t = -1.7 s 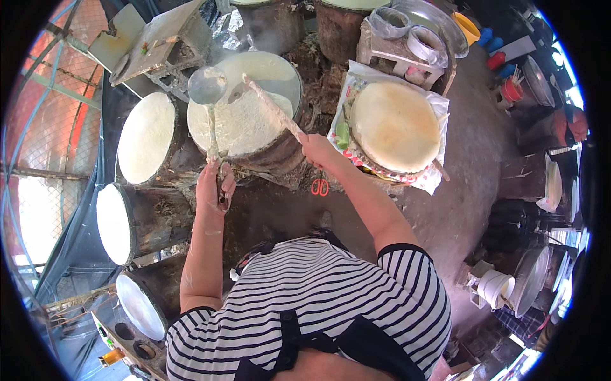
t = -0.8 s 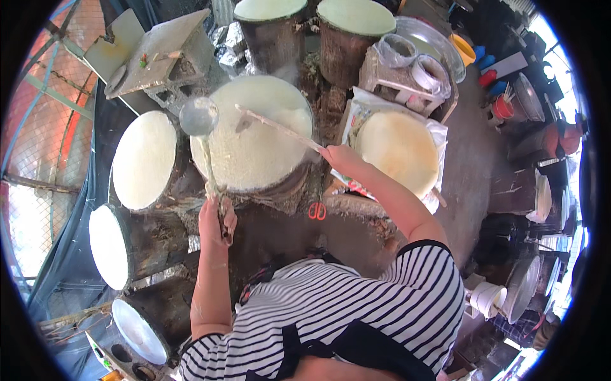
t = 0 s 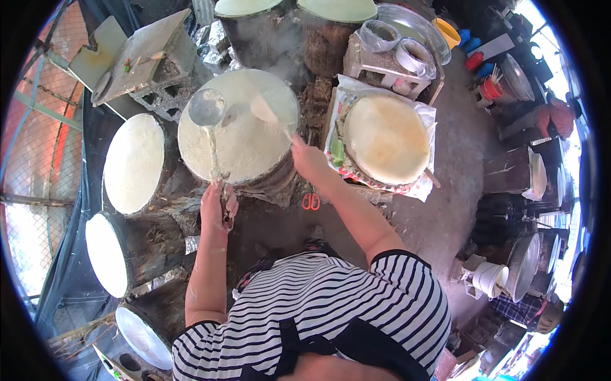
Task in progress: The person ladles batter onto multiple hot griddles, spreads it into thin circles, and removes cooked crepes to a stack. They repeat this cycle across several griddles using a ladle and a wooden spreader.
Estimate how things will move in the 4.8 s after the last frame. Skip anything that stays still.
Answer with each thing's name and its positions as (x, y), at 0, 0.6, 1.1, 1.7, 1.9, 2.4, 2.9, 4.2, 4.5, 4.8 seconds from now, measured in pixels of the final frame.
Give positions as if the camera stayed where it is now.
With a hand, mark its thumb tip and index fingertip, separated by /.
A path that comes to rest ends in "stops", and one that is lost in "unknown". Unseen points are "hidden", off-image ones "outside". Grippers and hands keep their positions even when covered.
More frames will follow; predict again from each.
batter-coated metal ladle: (213, 148) (204, 160) (190, 163) (206, 144) (194, 166) (166, 178) (146, 251) (141, 333) (167, 337) (194, 330)
long flat wooden spreader: (283, 129) (299, 139) (257, 132) (246, 171) (225, 173) (285, 138) (185, 184) (155, 332) (186, 339) (217, 335)
large thin round crepe: (107, 255) (107, 255) (107, 255) (107, 255) (107, 255) (107, 255) (107, 255) (96, 267) (82, 283) (194, 200)
left hand: (217, 179)/(225, 185) (207, 186)/(215, 193) (200, 187)/(206, 193) (212, 173)/(208, 167) (204, 180)/(207, 184) (161, 204)/(165, 214) (159, 267)/(167, 257) (153, 336)/(153, 329) (184, 343)/(181, 335) (209, 341)/(208, 333)
right hand: (298, 152)/(300, 136) (305, 166)/(307, 151) (278, 153)/(275, 140) (248, 199)/(253, 185) (229, 196)/(233, 181) (292, 167)/(289, 153) (223, 207)/(220, 185) (77, 251)/(79, 247) (69, 260)/(72, 255) (194, 159)/(204, 154)

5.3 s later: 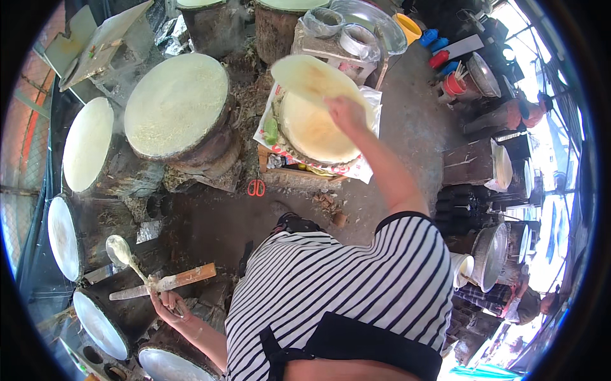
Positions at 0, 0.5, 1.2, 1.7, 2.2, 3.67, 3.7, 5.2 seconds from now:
batter-coated metal ladle: (138, 272) (165, 290) (288, 351) (317, 345) (293, 352) outside outside (76, 318)
long flat wooden spreader: (164, 284) (191, 294) (291, 339) (276, 352) (270, 348) (127, 329) (119, 321) (86, 275)
large thin round crepe: (320, 90) (318, 110) hidden hidden hidden hidden hidden hidden
left hand: (152, 292)/(153, 281) (180, 304)/(178, 293) (292, 341)/(285, 334) (311, 339)/(311, 335) (290, 346)/(289, 345) outside outside (81, 318)/(83, 318)
right hand: (331, 107)/(326, 102) (313, 154)/(313, 140) (280, 322)/(284, 319) (260, 344)/(259, 342) (256, 341)/(254, 339) (139, 321)/(140, 322) (133, 315)/(134, 315) (93, 270)/(95, 269)

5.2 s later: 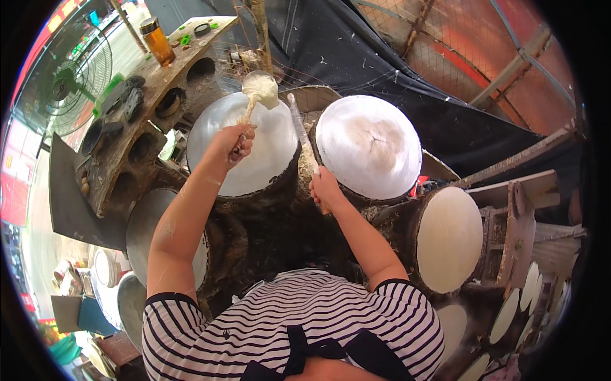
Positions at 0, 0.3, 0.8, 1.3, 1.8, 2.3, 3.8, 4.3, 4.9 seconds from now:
batter-coated metal ladle: (248, 112) (261, 126) (254, 124) (234, 119) (213, 124) (205, 144) (187, 174) (186, 177) (174, 184)
long flat wooden spreader: (308, 152) (304, 164) (290, 162) (287, 152) (266, 132) (274, 128) (238, 147) (242, 125) (239, 123)
left hand: (247, 125)/(246, 132) (264, 149)/(259, 149) (247, 156)/(242, 138) (235, 153)/(225, 136) (229, 146)/(226, 146) (226, 167)/(227, 171) (206, 192)/(211, 188) (203, 193)/(209, 194) (192, 205)/(199, 208)
right hand: (313, 175)/(312, 176) (309, 191)/(305, 188) (294, 189)/(290, 179) (290, 177)/(290, 164) (280, 162)/(278, 151) (280, 155)/(276, 144) (259, 155)/(253, 151) (263, 142)/(255, 135) (265, 126)/(256, 123)

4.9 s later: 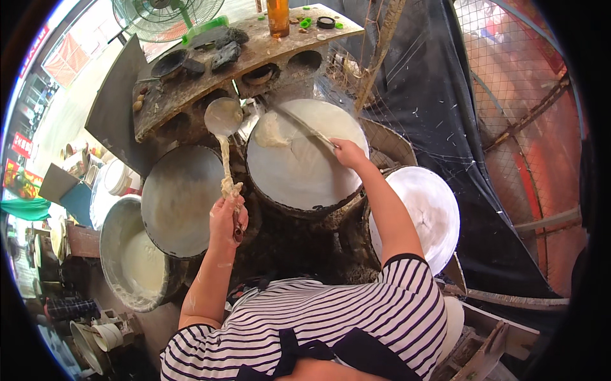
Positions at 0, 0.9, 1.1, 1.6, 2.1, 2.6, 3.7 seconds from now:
batter-coated metal ladle: (226, 162) (205, 184) (204, 185) (193, 192) (209, 191) (227, 198) (260, 198)
long flat wooden spreader: (315, 133) (308, 164) (318, 178) (263, 213) (277, 216) (297, 218) (333, 211)
left hand: (233, 192)/(238, 198) (212, 216)/(219, 219) (207, 215)/(213, 219) (192, 219)/(199, 224) (206, 218)/(211, 223) (222, 223)/(226, 229) (253, 224)/(257, 228)
right hand: (337, 151)/(330, 142) (353, 169)/(346, 163) (353, 209)/(355, 205) (257, 225)/(246, 232) (273, 230)/(261, 239) (297, 233)/(284, 245) (336, 223)/(326, 242)

